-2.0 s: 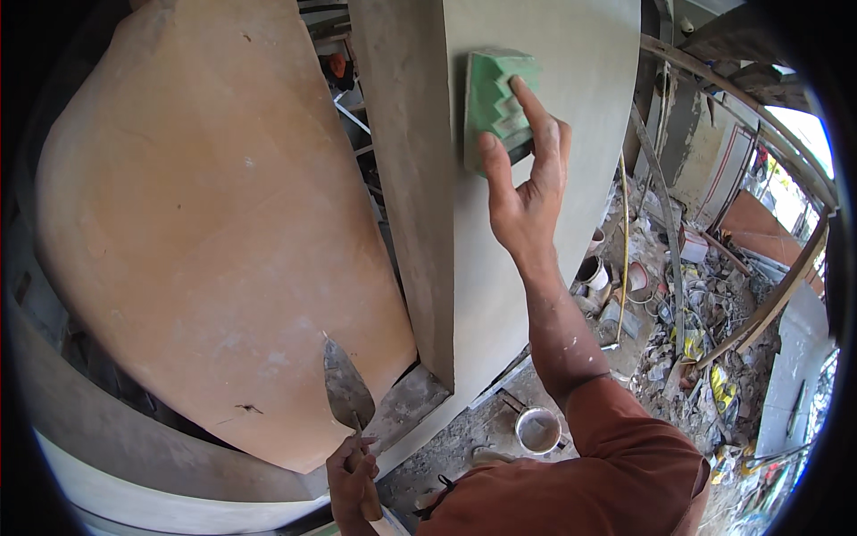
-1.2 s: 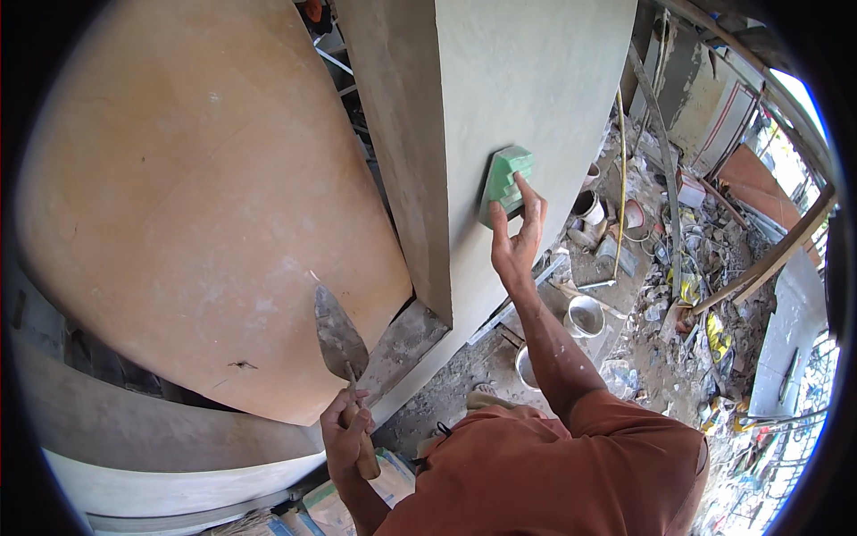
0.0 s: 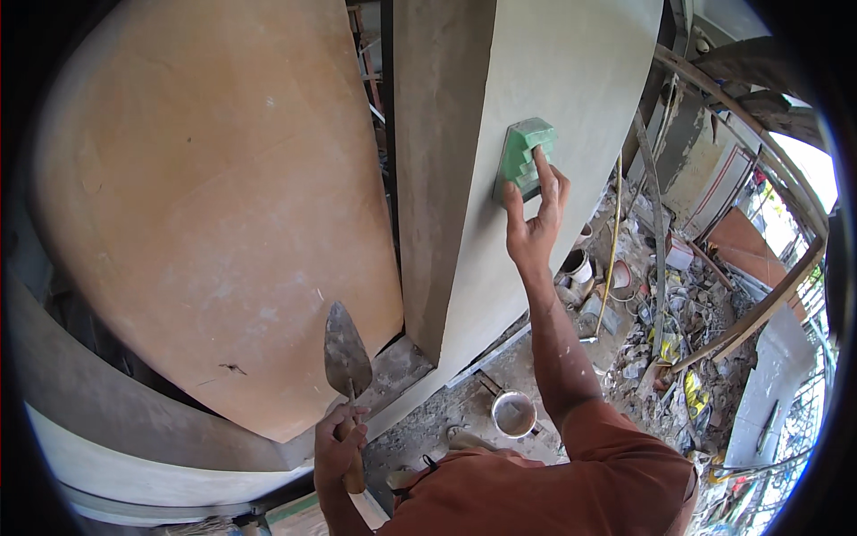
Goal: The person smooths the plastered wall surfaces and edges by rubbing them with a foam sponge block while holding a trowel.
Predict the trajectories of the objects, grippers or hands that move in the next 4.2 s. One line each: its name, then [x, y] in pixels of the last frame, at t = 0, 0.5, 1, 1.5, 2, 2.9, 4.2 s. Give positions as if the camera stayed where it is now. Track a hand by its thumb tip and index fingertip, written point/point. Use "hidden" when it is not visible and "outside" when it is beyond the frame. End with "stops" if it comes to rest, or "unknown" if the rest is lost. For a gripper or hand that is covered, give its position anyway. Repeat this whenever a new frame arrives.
green foam sponge block: [525, 157] [527, 248] [467, 212] [428, 238] [422, 227] [457, 180] [422, 206]
pointed steel trowel with wooden handle: [349, 370] [335, 392] [338, 393] [331, 395] [330, 397] [322, 406] [323, 401]
left hand: [366, 424]/[365, 411] [353, 444]/[352, 432] [352, 446]/[353, 434] [347, 451]/[348, 438] [347, 453]/[348, 438] [343, 460]/[342, 444] [342, 458]/[341, 441]
right hand: [516, 189]/[545, 155] [522, 278]/[536, 243] [483, 261]/[459, 215] [456, 270]/[430, 237] [448, 264]/[430, 231] [473, 230]/[454, 177] [452, 244]/[427, 205]

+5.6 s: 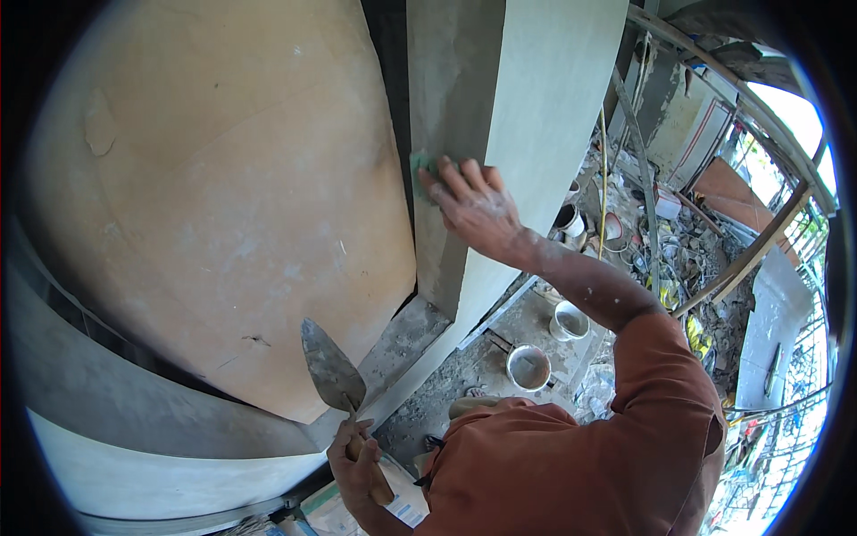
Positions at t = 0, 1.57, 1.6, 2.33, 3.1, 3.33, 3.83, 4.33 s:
green foam sponge block: [422, 170] [423, 202] [423, 203] [446, 108] [473, 83] [490, 60] [499, 37] [478, 81]
pointed steel trowel with wooden handle: [340, 383] [360, 357] [359, 361] [391, 311] [381, 309] [382, 314] [378, 314] [371, 314]
left hand: [375, 437]/[369, 421] [390, 423]/[386, 405] [390, 422]/[386, 405] [398, 378]/[399, 361] [382, 371]/[385, 357] [383, 372]/[384, 357] [381, 374]/[383, 360] [373, 373]/[374, 360]
right hand: [459, 198]/[431, 164] [460, 224]/[427, 197] [458, 225]/[425, 196] [474, 152]/[452, 104] [495, 144]/[471, 81] [506, 116]/[492, 51] [511, 99]/[493, 30] [501, 136]/[475, 72]

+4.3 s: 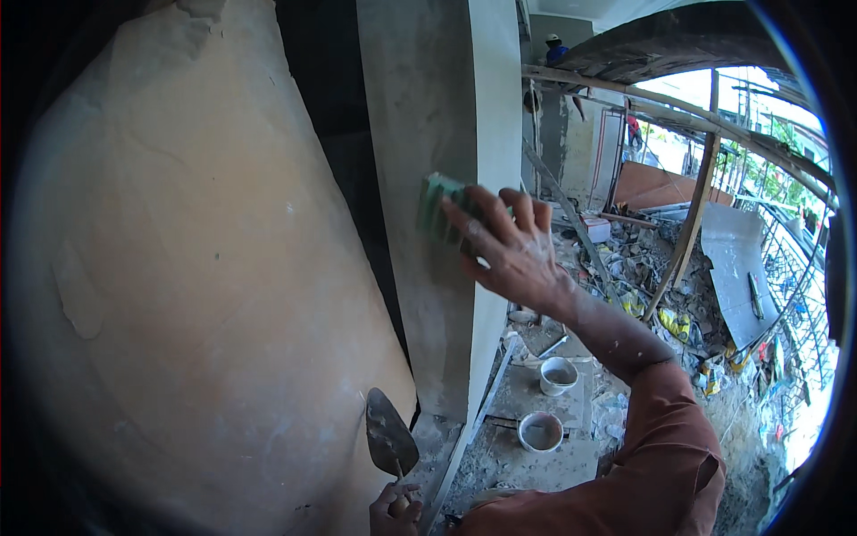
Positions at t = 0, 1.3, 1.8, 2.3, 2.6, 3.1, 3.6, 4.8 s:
green foam sponge block: [445, 209] [458, 124] [427, 208] [423, 275] [462, 173] [428, 219] [422, 229] [437, 293]
left hand: [419, 499]/[414, 487] [422, 494]/[419, 483] [423, 496]/[420, 482] [431, 502]/[427, 488] [427, 505]/[424, 491] [429, 512]/[421, 498] [434, 508]/[428, 495] [436, 515]/[430, 501]
right hand: [474, 253]/[446, 203] [487, 172]/[462, 109] [464, 232]/[431, 184] [460, 297]/[425, 264] [484, 214]/[459, 156] [464, 248]/[436, 206] [466, 251]/[427, 210] [474, 318]/[441, 287]

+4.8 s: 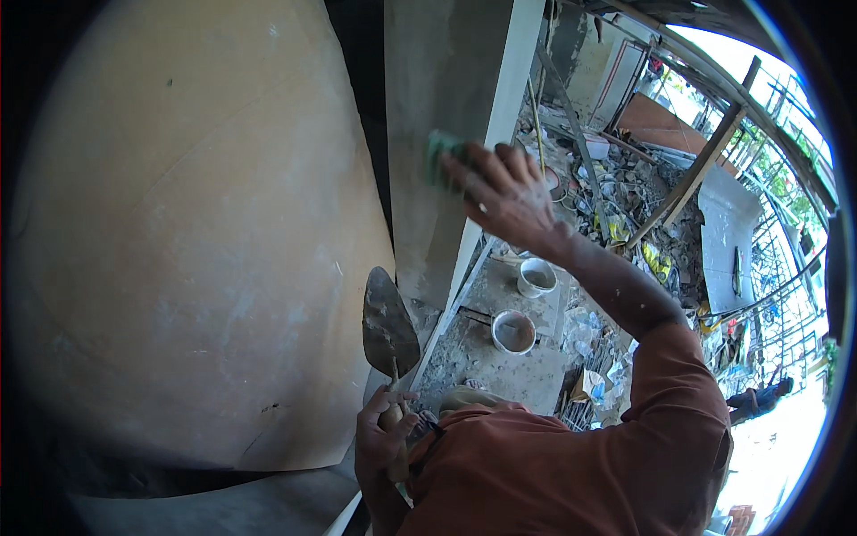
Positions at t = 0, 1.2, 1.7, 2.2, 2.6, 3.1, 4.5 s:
green foam sponge block: [443, 158] [425, 237] [421, 233] [427, 227] [442, 199] [457, 178] [434, 208]
right hand: [479, 192]/[450, 150] [451, 258]/[437, 223] [449, 258]/[431, 227] [447, 258]/[433, 224] [458, 235]/[449, 196] [471, 220]/[468, 171] [467, 233]/[446, 191]

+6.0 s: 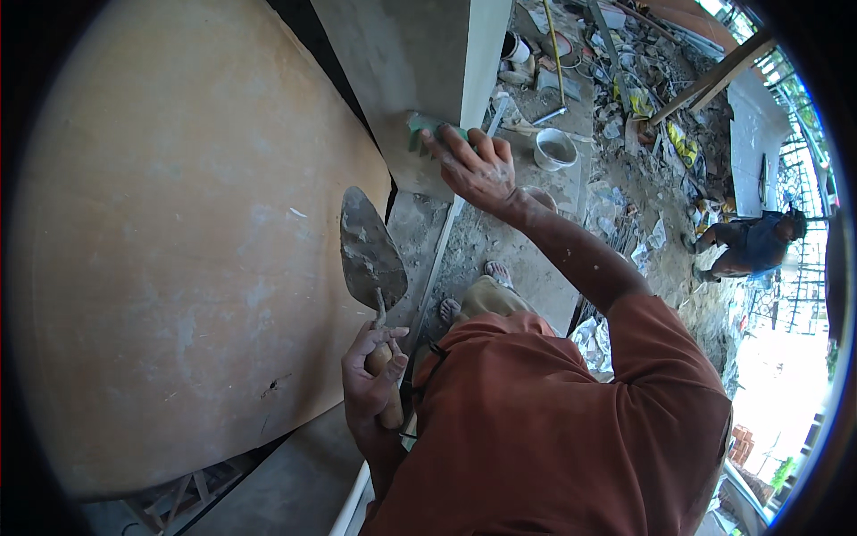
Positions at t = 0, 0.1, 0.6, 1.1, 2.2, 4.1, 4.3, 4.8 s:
green foam sponge block: [423, 134] [413, 148] [425, 153] [428, 139] [412, 178] [549, 204] [541, 203] [534, 210]
pointed steel trowel with wooden handle: [375, 275] [374, 273] [377, 272] [378, 276] [374, 274] [510, 300] [510, 296] [503, 298]
left hand: [407, 352]/[402, 330] [408, 354]/[403, 332] [408, 351]/[403, 332] [411, 353]/[406, 333] [406, 347]/[402, 327] [542, 305]/[535, 301] [542, 311]/[533, 306] [532, 304]/[523, 299]
right hand: [454, 163]/[424, 134] [445, 173]/[414, 146] [456, 175]/[426, 152] [457, 167]/[427, 139] [439, 199]/[412, 176] [548, 209]/[549, 196] [542, 211]/[533, 193] [537, 217]/[529, 201]

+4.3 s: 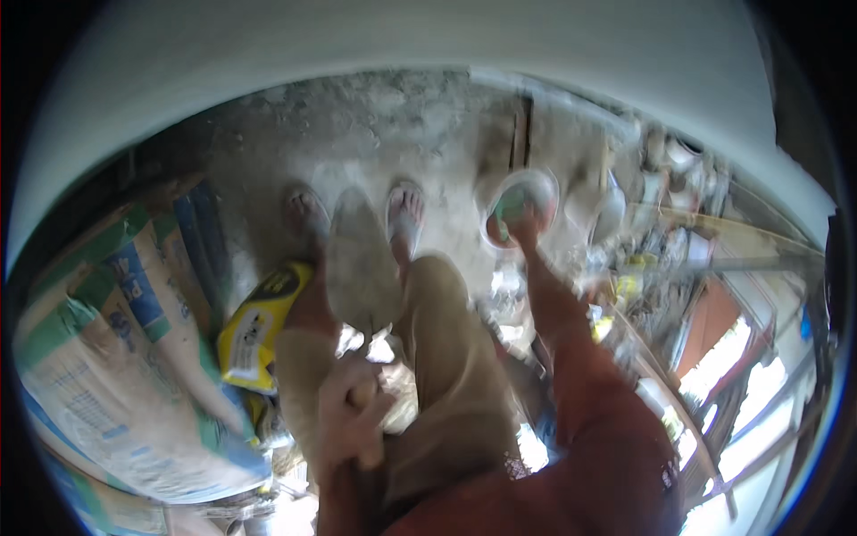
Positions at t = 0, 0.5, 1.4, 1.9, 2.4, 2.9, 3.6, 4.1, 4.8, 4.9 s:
green foam sponge block: [510, 208] [495, 197] [613, 256] [773, 480] hidden hidden hidden hidden [500, 412] [490, 417]
pointed steel trowel with wooden handle: [364, 288] [352, 281] [355, 430] [200, 426] [228, 422] [192, 422] [153, 436] [137, 410] [454, 254] [450, 265]
left hand: [377, 394]/[375, 365] [377, 359]/[377, 332] [390, 474]/[390, 447] [240, 495]/[244, 459] [248, 484]/[253, 460] [221, 495]/[229, 464] [192, 506]/[197, 474] [150, 471]/[163, 438] [380, 323]/[386, 233] [402, 316]/[406, 235]
right hand: [499, 212]/[523, 193] [486, 205]/[505, 185] [618, 262]/[636, 248] unknown

